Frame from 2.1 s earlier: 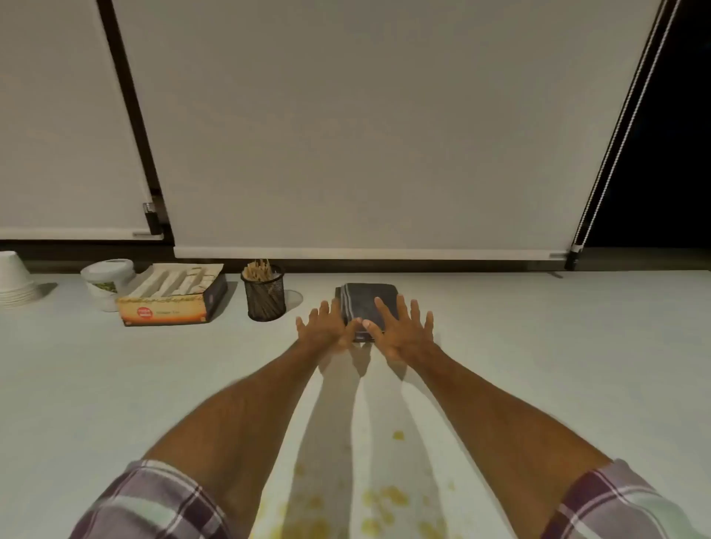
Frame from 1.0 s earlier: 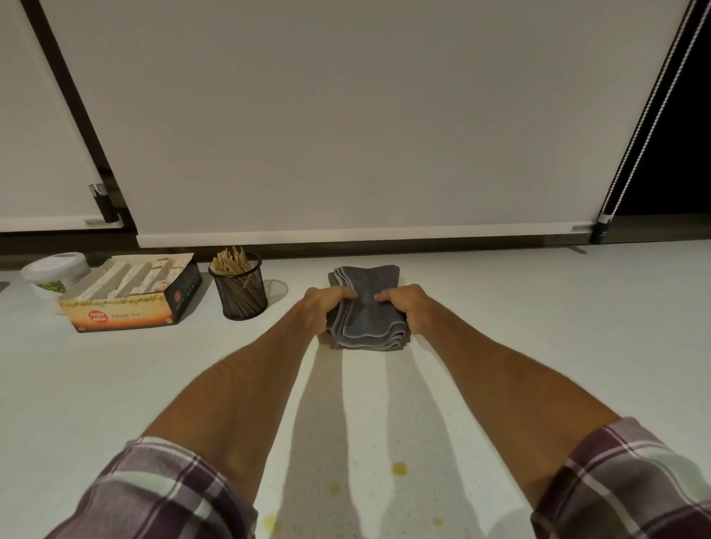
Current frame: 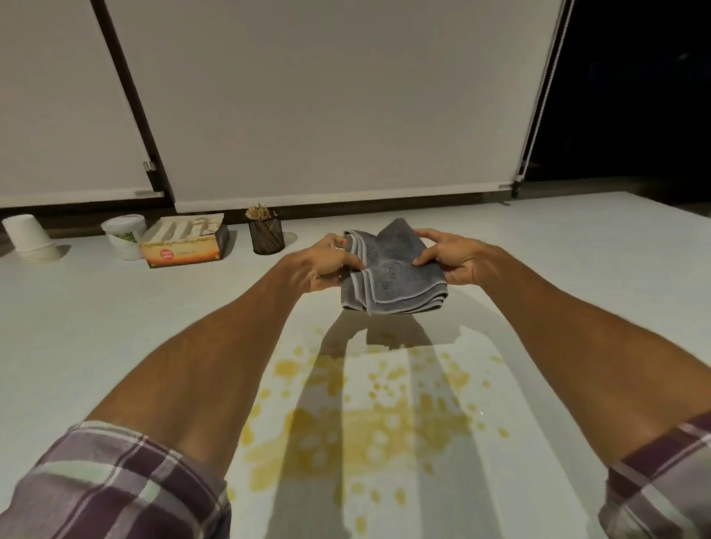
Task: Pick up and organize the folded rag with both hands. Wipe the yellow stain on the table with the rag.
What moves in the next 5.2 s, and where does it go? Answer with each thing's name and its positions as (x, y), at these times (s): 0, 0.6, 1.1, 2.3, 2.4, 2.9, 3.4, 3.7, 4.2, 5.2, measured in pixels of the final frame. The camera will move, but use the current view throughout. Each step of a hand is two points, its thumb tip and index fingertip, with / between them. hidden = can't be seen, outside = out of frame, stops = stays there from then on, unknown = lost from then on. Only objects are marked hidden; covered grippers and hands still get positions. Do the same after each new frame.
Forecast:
folded gray rag: (393, 270) (507, 345) (536, 395) (497, 333) (496, 329) (480, 310) (443, 306) (394, 317) (329, 328) (248, 374)
left hand: (363, 272)/(355, 249) (469, 350)/(445, 298) (451, 355)/(439, 336) (190, 393)/(189, 364) (190, 390)/(187, 365) (187, 388)/(180, 361) (192, 383)/(181, 358) (192, 383)/(179, 357) (192, 383)/(182, 358) (149, 426)/(143, 391)
right hand: (418, 271)/(406, 239) (538, 345)/(514, 306) (515, 348)/(527, 330) (455, 334)/(458, 309) (450, 325)/(455, 302) (444, 307)/(447, 289) (407, 303)/(408, 285) (360, 319)/(360, 297) (294, 330)/(300, 305) (204, 379)/(214, 348)

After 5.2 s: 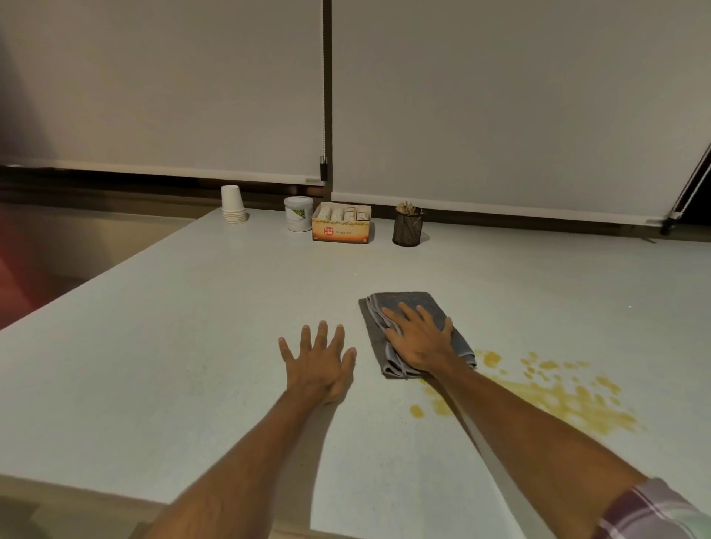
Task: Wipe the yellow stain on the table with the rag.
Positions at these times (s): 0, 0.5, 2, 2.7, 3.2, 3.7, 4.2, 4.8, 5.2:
folded gray rag: (417, 332) (412, 358) (543, 448) (641, 468) (651, 430) (598, 370) (566, 345) (545, 342) (497, 358)
left hand: (350, 348)/(339, 324) (352, 354)/(338, 329) (395, 389)/(376, 368) (409, 390)/(378, 370) (409, 371)/(383, 341) (396, 363)/(375, 330) stops
right hand: (383, 327)/(385, 306) (376, 348)/(381, 323) (501, 443)/(494, 397) (599, 453)/(587, 407) (606, 412)/(603, 378) (563, 356)/(562, 334) (528, 334)/(528, 315) (506, 328)/(511, 311) (469, 358)/(475, 330)

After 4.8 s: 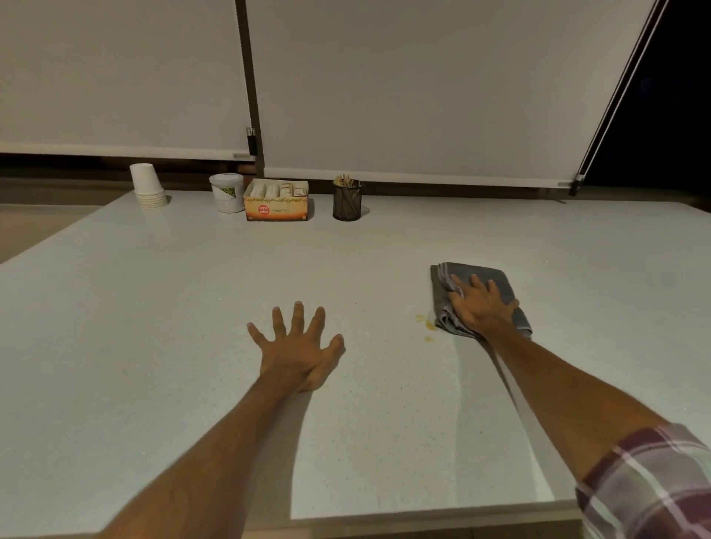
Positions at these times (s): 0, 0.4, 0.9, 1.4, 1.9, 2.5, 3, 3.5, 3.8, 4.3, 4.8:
folded gray rag: (480, 300) (439, 320) (447, 298) (442, 284) (429, 277) (388, 299) (385, 316) (401, 369) (394, 414) (508, 425) (553, 367)
left hand: (339, 335)/(319, 305) (340, 334)/(319, 305) (331, 325)/(317, 297) (339, 313)/(323, 289) (346, 311)/(325, 287) (343, 309)/(325, 287) (325, 329)/(317, 304) (319, 361)/(308, 337) (317, 366)/(305, 345) (339, 362)/(324, 349) (355, 338)/(341, 319)
right hand: (445, 292)/(449, 275) (413, 324)/(417, 297) (406, 295)/(423, 274) (413, 280)/(417, 264) (415, 275)/(407, 261) (370, 302)/(361, 280) (358, 320)/(353, 296) (364, 371)/(367, 335) (355, 426)/(358, 372) (483, 431)/(478, 379) (519, 358)/(525, 328)

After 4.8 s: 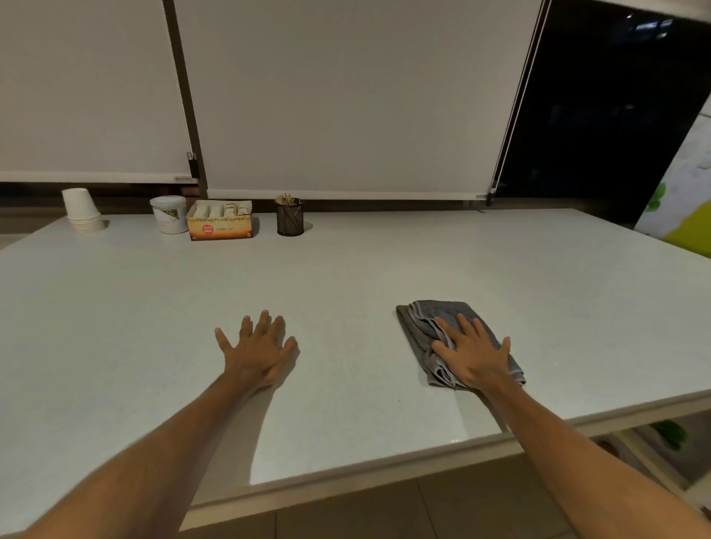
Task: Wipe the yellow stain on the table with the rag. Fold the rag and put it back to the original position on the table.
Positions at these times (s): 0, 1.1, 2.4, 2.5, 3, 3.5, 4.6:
folded gray rag: (459, 343) (370, 288) (370, 289) (372, 284) (366, 238) (360, 226) (360, 225)
left hand: (293, 336)/(282, 322) (308, 318)/(292, 304) (349, 276)/(350, 274) (345, 270)/(348, 266) (338, 226)/(342, 220) (341, 216)/(342, 211) (344, 231)/(334, 225)
right hand: (432, 339)/(438, 315) (326, 293)/(350, 267) (381, 279)/(390, 279) (384, 274)/(391, 275) (376, 223)/(379, 230) (371, 215)/(374, 216) (351, 231)/(347, 222)

